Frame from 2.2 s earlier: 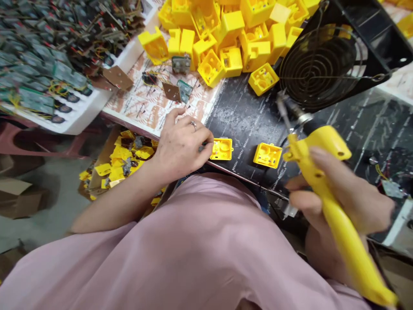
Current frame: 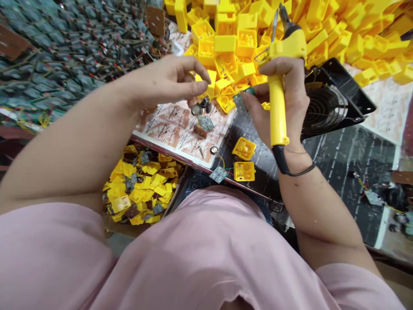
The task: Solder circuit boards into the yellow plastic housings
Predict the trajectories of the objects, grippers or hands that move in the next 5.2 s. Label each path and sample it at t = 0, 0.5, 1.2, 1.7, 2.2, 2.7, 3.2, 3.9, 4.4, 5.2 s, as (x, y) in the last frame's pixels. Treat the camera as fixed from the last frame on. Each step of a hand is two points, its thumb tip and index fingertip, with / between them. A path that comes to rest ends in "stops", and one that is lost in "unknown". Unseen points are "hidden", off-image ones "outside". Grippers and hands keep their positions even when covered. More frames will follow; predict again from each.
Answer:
yellow soldering gun: (283, 69) (288, 74) (268, 129) (358, 184) (292, 179) (302, 181) (307, 179) (314, 176) (298, 184) (274, 150)
green circuit board with wires: (242, 100) (250, 99) (224, 141) hidden hidden hidden hidden hidden hidden hidden
green circuit board with wires: (197, 104) (197, 146) stops
left hand: (213, 88)/(207, 87) (231, 95)/(234, 110) (231, 136)/(234, 137) (237, 138)/(235, 140) (238, 138)/(233, 140) (236, 140)/(234, 141) (237, 140)/(234, 141) (237, 134)/(235, 137) (235, 146)/(231, 148) (239, 147)/(233, 148)
right hand: (244, 95)/(258, 78) (245, 101)/(263, 85) (242, 155)/(246, 136) (366, 197)/(379, 167) (276, 177)/(291, 185) (282, 181)/(290, 188) unknown

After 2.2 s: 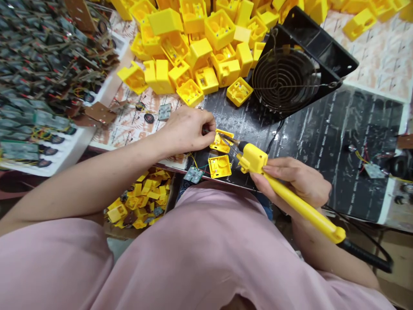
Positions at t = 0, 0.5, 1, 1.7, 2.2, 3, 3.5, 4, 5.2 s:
yellow soldering gun: (265, 171) (276, 170) (280, 168) (286, 165) (273, 174) (246, 139) (231, 121) (272, 133) (236, 117)
yellow plastic housing: (222, 140) (222, 140) (222, 140) (222, 140) (222, 140) (222, 140) (221, 140) (253, 148) hidden
yellow plastic housing: (190, 93) (190, 93) (190, 93) (190, 93) (190, 93) (190, 93) (194, 91) (222, 128) (219, 142)
green circuit board with wires: hidden hidden hidden hidden hidden hidden (196, 139) (228, 147) hidden
green circuit board with wires: (164, 150) (164, 150) (164, 150) (164, 150) (164, 150) (164, 150) (164, 150) (164, 150) (176, 151)
left hand: (210, 132)/(208, 134) (209, 134)/(209, 135) (210, 133)/(210, 134) (206, 127)/(209, 131) (209, 141)/(207, 143) (214, 141)/(208, 143) (198, 101)/(190, 96) (201, 114)/(218, 115) (189, 140)/(192, 141)

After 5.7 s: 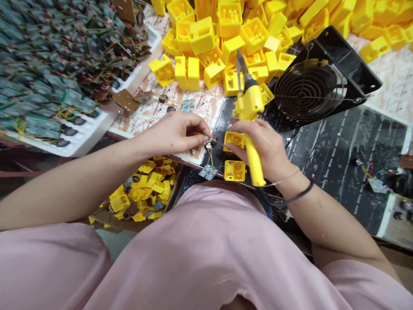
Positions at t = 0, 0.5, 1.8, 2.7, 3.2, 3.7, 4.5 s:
yellow soldering gun: (250, 116) (364, 163) (291, 176) (296, 174) (284, 174) (294, 175) hidden
green circuit board with wires: (199, 138) (213, 139) hidden hidden hidden hidden hidden
left hand: (208, 139)/(208, 141) (218, 137)/(219, 141) (219, 140)/(217, 145) stops
right hand: (223, 141)/(223, 130) outside/(400, 133) (280, 182)/(293, 184) (283, 182)/(289, 186) (270, 181)/(283, 185) (282, 180)/(288, 182) unknown

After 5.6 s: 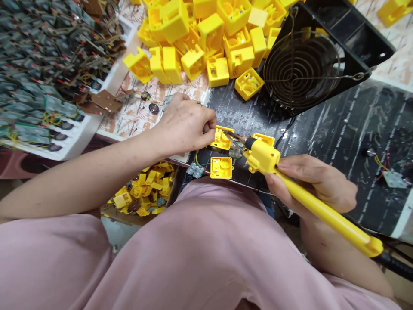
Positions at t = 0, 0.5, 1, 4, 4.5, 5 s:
yellow soldering gun: (274, 169) (268, 170) (279, 166) (292, 165) (303, 166) (315, 169)
left hand: (210, 127)/(209, 132) (209, 129)/(208, 131) (211, 124)/(208, 128) (213, 138)/(208, 144) (212, 139)/(209, 142) (207, 141)/(215, 126)
right hand: (260, 175)/(268, 169) (256, 175)/(266, 185) (265, 174)/(275, 165) (278, 169)/(294, 155) (285, 172)/(309, 152) (299, 177)/(337, 150)

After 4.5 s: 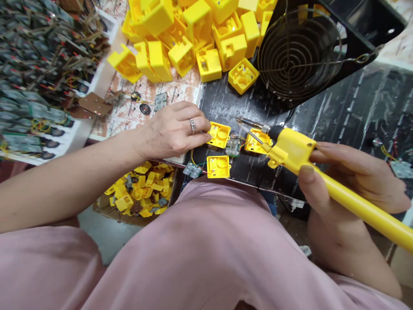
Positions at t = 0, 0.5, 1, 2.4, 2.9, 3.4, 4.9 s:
yellow soldering gun: (303, 162) (316, 165) (319, 147) (296, 154) (285, 147) (302, 144) (273, 141)
yellow plastic housing: (218, 166) (218, 166) (209, 167) hidden hidden hidden hidden
green circuit board with wires: (192, 171) (192, 171) (196, 161) hidden hidden hidden hidden
yellow plastic housing: hidden hidden hidden hidden hidden (197, 80) (247, 151)
left hand: (207, 138)/(205, 141) (201, 140)/(210, 123) (195, 151)/(206, 138) unknown
right hand: (285, 169)/(309, 146) (299, 173)/(340, 144) (270, 176)/(291, 149) (249, 179)/(276, 157) (247, 167)/(252, 160) (268, 153)/(259, 152) (239, 165)/(244, 150)

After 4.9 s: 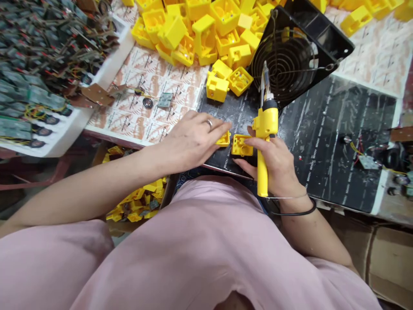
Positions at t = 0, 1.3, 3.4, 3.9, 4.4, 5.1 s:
yellow soldering gun: (265, 133) (235, 131) hidden (314, 138) (306, 141) (274, 154)
green circuit board with wires: (165, 101) (165, 101) (164, 127) (123, 109) (126, 118) (172, 134)
yellow plastic housing: (242, 145) (218, 143) (240, 149) stops
yellow plastic housing: (223, 138) (190, 137) (200, 139) stops
left hand: (215, 142)/(230, 127) (185, 141)/(198, 125) (172, 131)/(171, 133) (147, 103)/(143, 110) (139, 115)/(142, 117) (182, 135)/(183, 141)
right hand: (235, 157)/(240, 142) (220, 153)/(214, 141) unknown

